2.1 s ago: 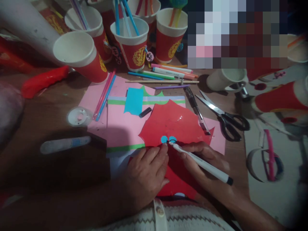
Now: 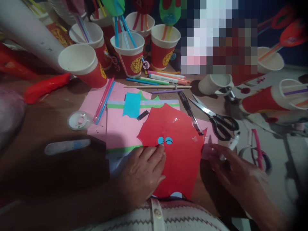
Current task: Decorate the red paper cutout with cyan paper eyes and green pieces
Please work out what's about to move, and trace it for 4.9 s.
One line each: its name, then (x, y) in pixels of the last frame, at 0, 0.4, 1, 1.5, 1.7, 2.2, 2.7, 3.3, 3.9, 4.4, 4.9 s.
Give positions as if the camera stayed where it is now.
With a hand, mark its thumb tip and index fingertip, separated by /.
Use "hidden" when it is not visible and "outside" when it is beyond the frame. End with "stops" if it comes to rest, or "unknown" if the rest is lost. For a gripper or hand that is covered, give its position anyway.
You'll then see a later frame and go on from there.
white marker with black end: (230, 146) (223, 148) (214, 150) stops
black-handled scissors: (212, 116) (212, 116) (212, 116) (215, 113) (214, 113) (235, 108) (194, 144) (191, 143) (192, 145) (192, 147) (202, 134)

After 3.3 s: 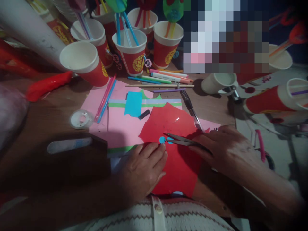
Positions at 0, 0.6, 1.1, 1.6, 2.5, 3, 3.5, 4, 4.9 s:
white marker with black end: (216, 150) (216, 150) (216, 150) (216, 150) (216, 150) (211, 155) (236, 170) (192, 155) (189, 154)
black-handled scissors: (193, 144) (194, 145) (194, 147) (204, 134) (219, 115) stops
left hand: (166, 170)/(168, 154) (165, 171)/(168, 154) (166, 171)/(168, 154) (166, 171)/(168, 155) (166, 170)/(167, 154) (166, 171)/(168, 154) (165, 172)/(165, 159) stops

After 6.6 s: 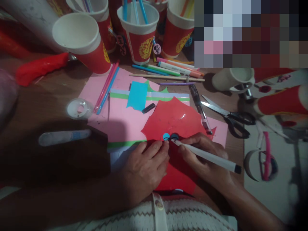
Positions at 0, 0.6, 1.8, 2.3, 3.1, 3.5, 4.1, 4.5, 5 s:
white marker with black end: (207, 155) (225, 160) (215, 178) (201, 169) (197, 165) (198, 165) stops
right hand: (182, 146)/(184, 147) (198, 147)/(198, 142) (194, 167)/(187, 159) (187, 162)/(186, 157) (183, 159)/(182, 155) stops

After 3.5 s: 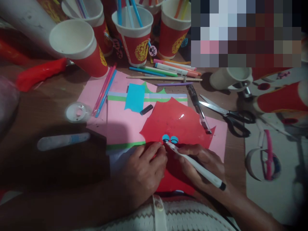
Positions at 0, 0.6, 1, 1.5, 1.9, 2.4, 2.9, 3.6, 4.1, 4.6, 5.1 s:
white marker with black end: (197, 166) (199, 167) (199, 166) (199, 166) (198, 166) (196, 165) (198, 166) (200, 167) (196, 165) (198, 166) (203, 166)

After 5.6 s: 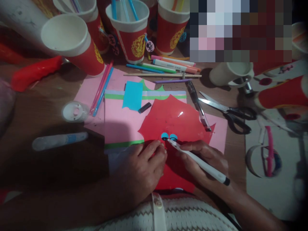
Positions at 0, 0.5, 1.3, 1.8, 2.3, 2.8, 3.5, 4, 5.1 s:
white marker with black end: (200, 162) (200, 163) (199, 162) (201, 162) (202, 162) (203, 163) (201, 163) (204, 163) (208, 164)

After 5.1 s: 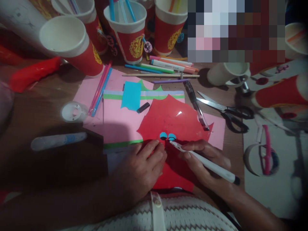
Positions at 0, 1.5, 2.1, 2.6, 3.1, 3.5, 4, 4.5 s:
white marker with black end: (205, 162) (208, 160) (207, 160) (207, 160) (208, 159) (209, 160) stops
right hand: (186, 153)/(184, 152) (187, 150)/(188, 150) (186, 150)/(188, 151) (186, 149)/(188, 150) (187, 148)/(189, 150) stops

